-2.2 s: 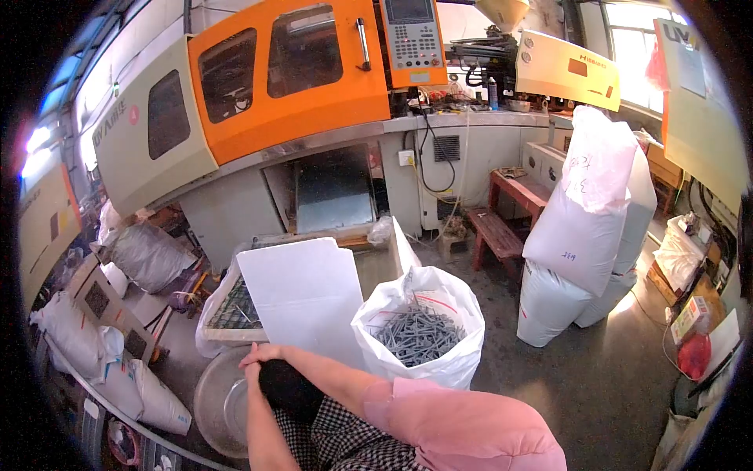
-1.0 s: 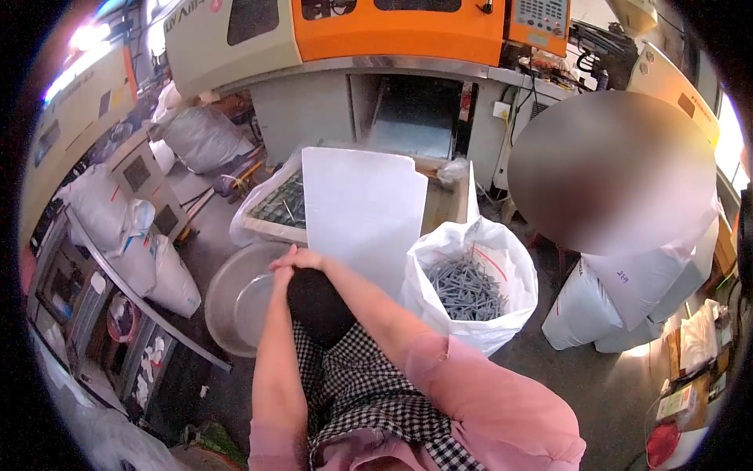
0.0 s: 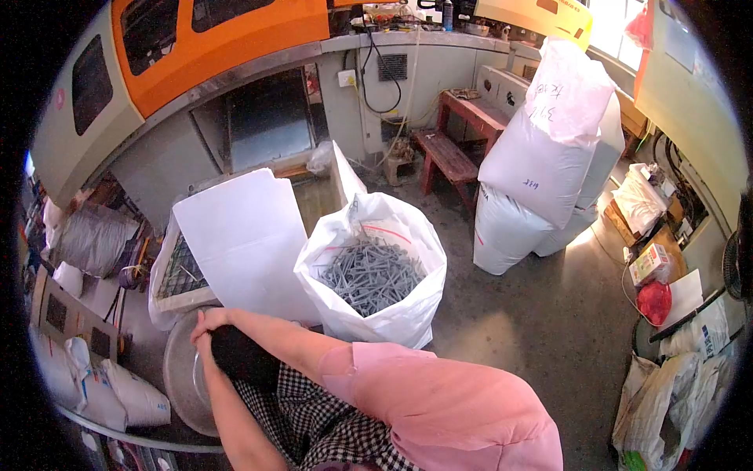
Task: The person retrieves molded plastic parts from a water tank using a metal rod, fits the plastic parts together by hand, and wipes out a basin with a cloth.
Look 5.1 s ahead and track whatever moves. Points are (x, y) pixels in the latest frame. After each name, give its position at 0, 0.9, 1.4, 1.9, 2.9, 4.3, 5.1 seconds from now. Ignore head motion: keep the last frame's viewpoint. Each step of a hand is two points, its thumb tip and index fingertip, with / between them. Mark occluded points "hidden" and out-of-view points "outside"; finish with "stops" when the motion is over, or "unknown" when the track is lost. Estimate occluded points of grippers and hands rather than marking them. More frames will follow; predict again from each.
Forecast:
white foam board: (247, 244) (247, 244) (247, 244) (247, 244) (247, 244) (228, 257) (230, 251)
long metal rod: hidden hidden hidden hidden hidden (283, 247) (270, 226)
left hand: (198, 311)/(203, 313) (200, 315)/(203, 317) (202, 314)/(204, 316) (202, 313)/(203, 314) (201, 316)/(201, 314) (245, 237)/(236, 222) (245, 234)/(235, 219)
right hand: (192, 339)/(194, 342) (190, 340)/(196, 339) (190, 339)/(192, 346) (192, 338)/(195, 343) (191, 340)/(196, 343) (340, 248)/(340, 246) (319, 219)/(314, 214)

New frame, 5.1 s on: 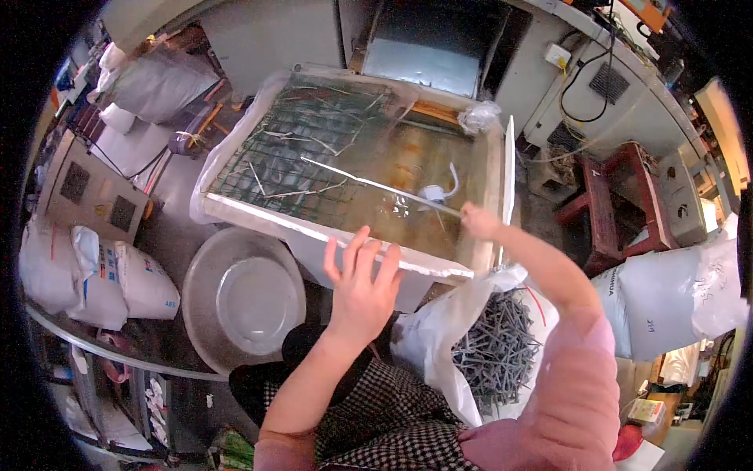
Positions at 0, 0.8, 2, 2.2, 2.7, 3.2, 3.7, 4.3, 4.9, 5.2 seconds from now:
long metal rod: (398, 192) (574, 217) (524, 229) (506, 228) (471, 218) (452, 207) (458, 205) (434, 205) (481, 202) (485, 215)
gray molded plastic part with stem: (433, 194) (437, 230) (388, 228) hidden hidden hidden hidden hidden hidden hidden
left hand: (399, 276)/(395, 250) (399, 300)/(397, 276) (397, 300)/(396, 278) (400, 297)/(400, 274) (387, 295)/(389, 271) (379, 286)/(384, 270) (374, 291)/(379, 274) (378, 287)/(382, 273) (380, 288)/(385, 269) (385, 286)/(392, 258)
right hand: (466, 224)/(462, 210) (610, 219)/(608, 214) (566, 232)/(565, 229) (543, 231)/(539, 227) (477, 222)/(477, 217) (453, 209)/(456, 207) (463, 206)/(464, 200) (432, 205)/(433, 203) (503, 203)/(503, 199) (512, 218)/(511, 211)

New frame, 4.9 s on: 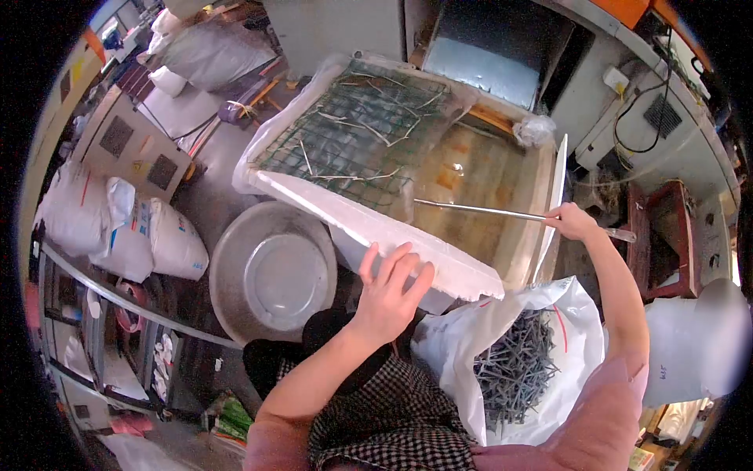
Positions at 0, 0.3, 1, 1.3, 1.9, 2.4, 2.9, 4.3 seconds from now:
white foam board: (379, 244) (382, 247) (405, 208) stops
long metal rod: (527, 217) (529, 230) (596, 214) (532, 242) (528, 263) stops
left hand: (418, 287)/(428, 269) (424, 285)/(437, 258) (332, 320)/(314, 288) (313, 335)/(295, 304) (281, 352)/(273, 327) (296, 320)/(293, 291) (200, 353)/(202, 344) outside
right hand: (549, 222)/(548, 218) (556, 238)/(555, 231) (623, 237)/(622, 235) (548, 247)/(542, 239) (312, 343)/(289, 318) (288, 311)/(283, 284) outside unknown

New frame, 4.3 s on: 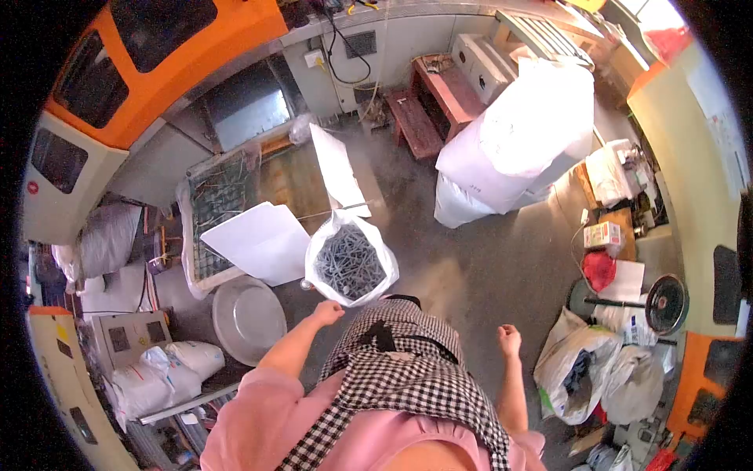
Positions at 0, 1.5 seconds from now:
left hand: (344, 313)/(340, 313) (352, 230)/(353, 235)
right hand: (499, 328)/(502, 326) (394, 117)/(394, 116)

